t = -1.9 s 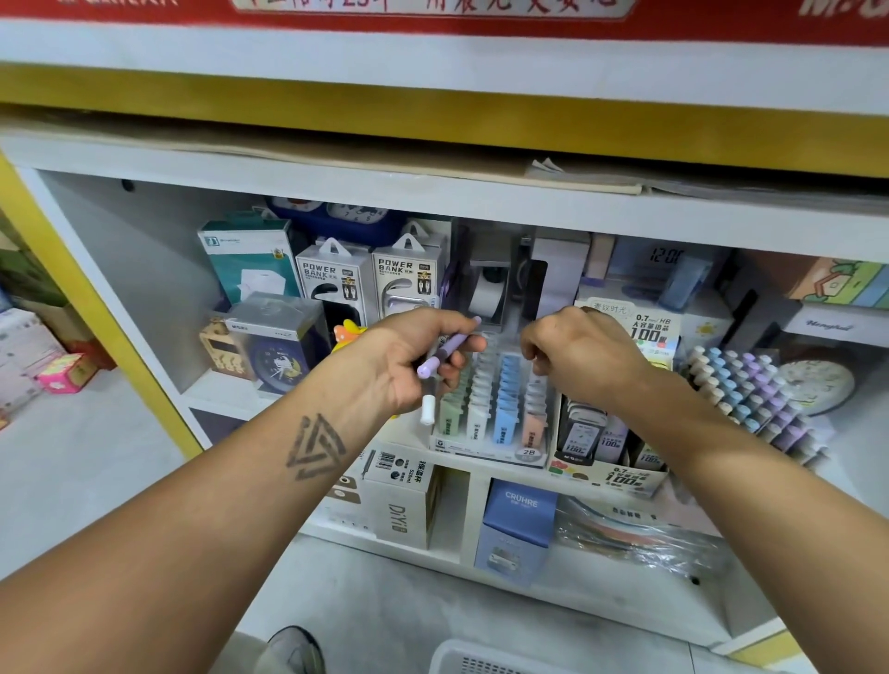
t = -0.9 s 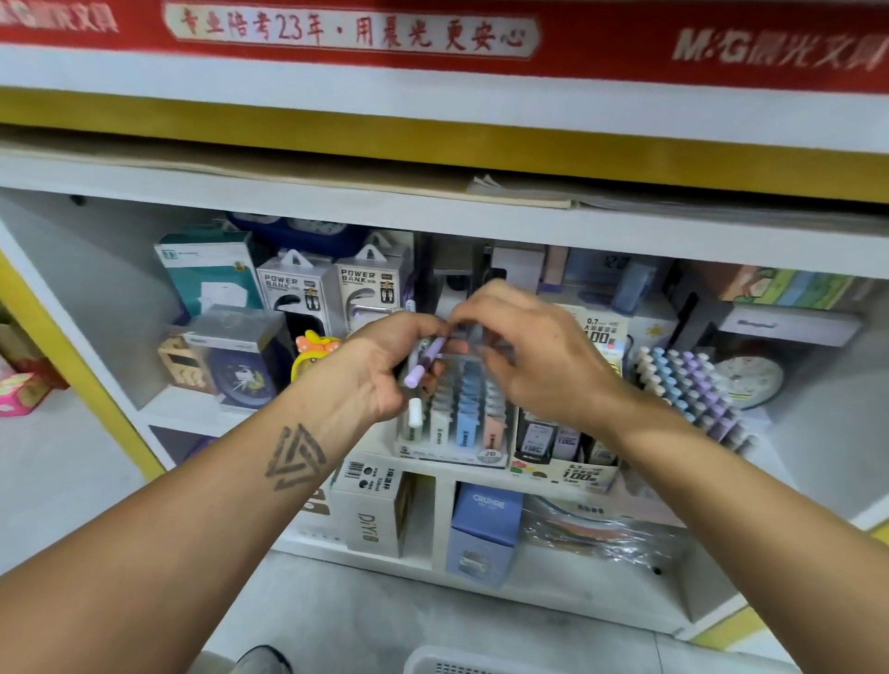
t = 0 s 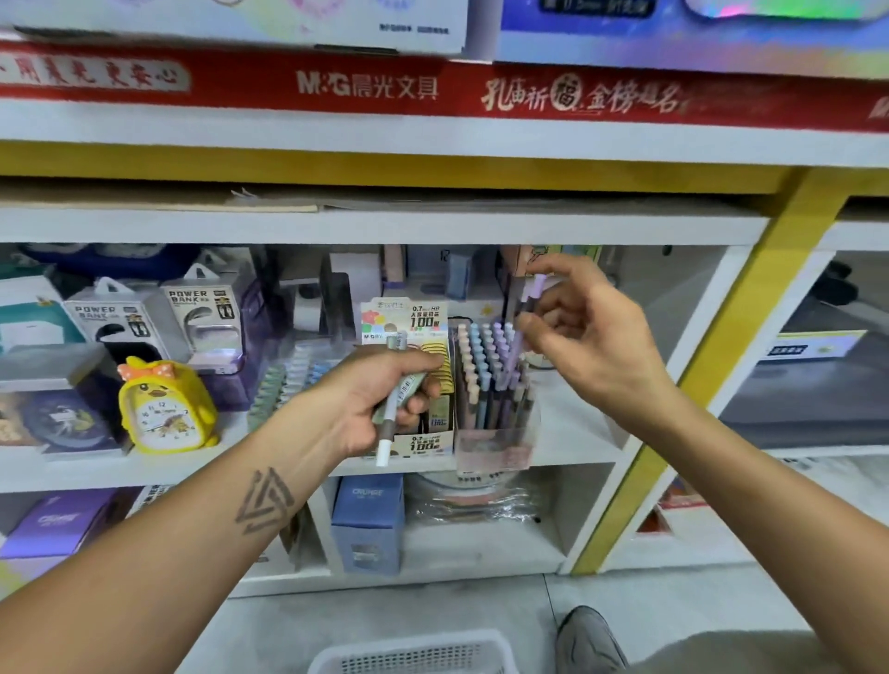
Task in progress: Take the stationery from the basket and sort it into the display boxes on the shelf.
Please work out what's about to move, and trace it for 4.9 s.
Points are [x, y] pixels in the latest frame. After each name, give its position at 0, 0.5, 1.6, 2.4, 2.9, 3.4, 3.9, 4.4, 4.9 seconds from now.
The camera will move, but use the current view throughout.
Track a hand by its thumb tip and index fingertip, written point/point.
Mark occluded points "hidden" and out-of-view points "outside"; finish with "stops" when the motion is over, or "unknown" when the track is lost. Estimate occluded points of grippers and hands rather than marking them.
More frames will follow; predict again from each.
purple pen: [520, 335] [498, 361] [468, 363] [513, 396] [516, 400] [512, 412] hidden hidden hidden
grey pen with white tip: [390, 404] [428, 411] [402, 416] [397, 397] [402, 390] [418, 390] [384, 370] [497, 371] [494, 398]
green eraser: [407, 389] [444, 349] [414, 356] [414, 381] [410, 368] [421, 371] [391, 361] [381, 356] [413, 361]
left hand: [446, 370]/[440, 373] [493, 392]/[484, 376] [464, 392]/[458, 377] [450, 363]/[444, 361] [436, 348]/[441, 358] [430, 332]/[440, 354] [394, 310]/[403, 332] [388, 350]/[399, 342] [418, 366]/[428, 360]
right hand: [527, 314]/[531, 270] [516, 324]/[519, 293] [496, 376]/[494, 371] [510, 379]/[521, 373] [521, 365]/[535, 367] [515, 389]/[529, 394] [409, 404]/[414, 390] [523, 310]/[524, 310] [495, 380]/[488, 369]

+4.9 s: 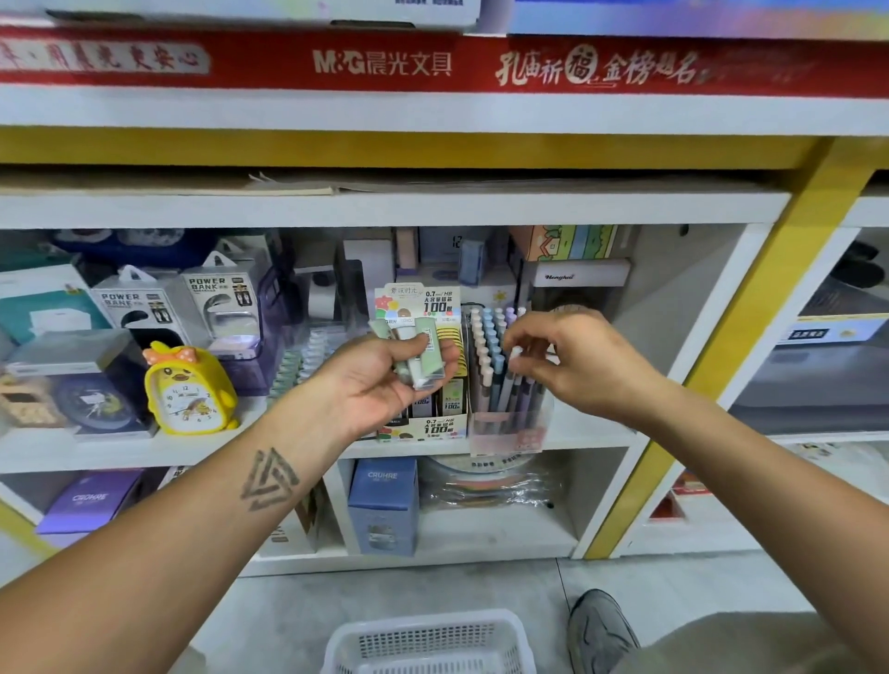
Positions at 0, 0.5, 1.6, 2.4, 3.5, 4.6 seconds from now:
green eraser: [428, 345] [434, 349] [390, 310] [323, 327] hidden hidden
green eraser: [383, 335] [387, 340] [344, 327] [218, 353] [195, 352] [250, 297]
white eraser: [411, 353] [414, 359] [377, 338] [236, 346] [220, 343] [225, 379]
left hand: [433, 349]/[443, 344] [432, 358]/[439, 343] [386, 329]/[390, 314] [226, 335]/[243, 327] [213, 356]/[234, 343] [258, 370]/[248, 358]
right hand: [509, 363]/[502, 351] [510, 357]/[519, 352] [402, 332]/[412, 326] [341, 323]/[325, 307] [289, 335]/[285, 334] [270, 292]/[277, 282]

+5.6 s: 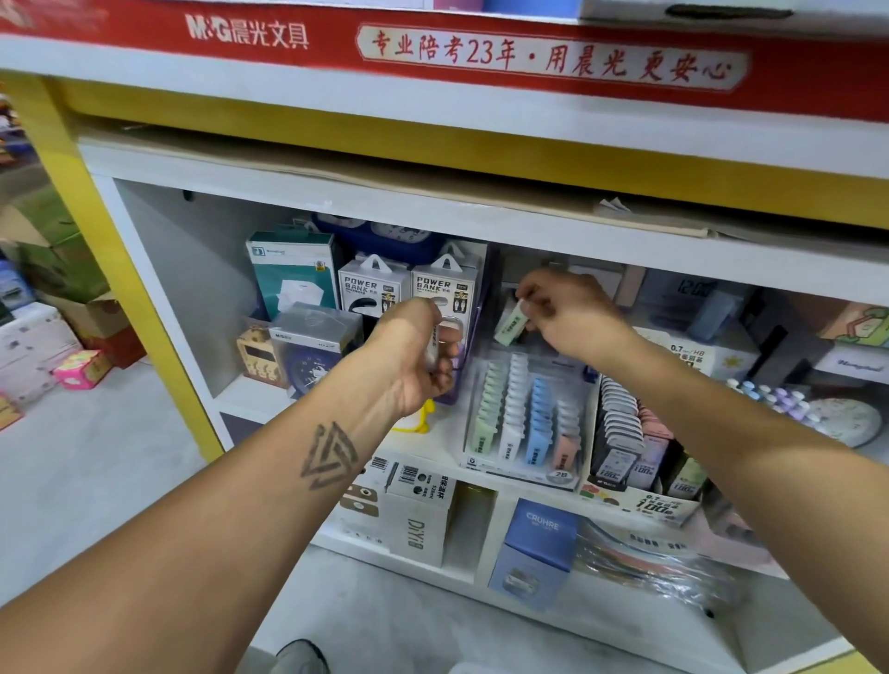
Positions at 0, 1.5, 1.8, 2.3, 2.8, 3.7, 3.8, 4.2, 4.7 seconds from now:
white eraser: [432, 349] hidden [585, 364] hidden hidden hidden hidden hidden hidden
left hand: [437, 323]/[461, 333] [529, 353]/[512, 328] [543, 413]/[551, 370] [539, 452]/[559, 394] [530, 452]/[558, 397] [579, 387]/[569, 348] [603, 374]/[592, 335] [703, 428]/[685, 372] [702, 427]/[681, 381]
right hand: [529, 298]/[519, 297] [538, 359]/[534, 346] [590, 353]/[582, 356] [573, 381]/[563, 377] [580, 387]/[575, 391] [669, 364]/[667, 327] [762, 332]/[750, 315] [734, 431]/[750, 379] [724, 438]/[747, 383]

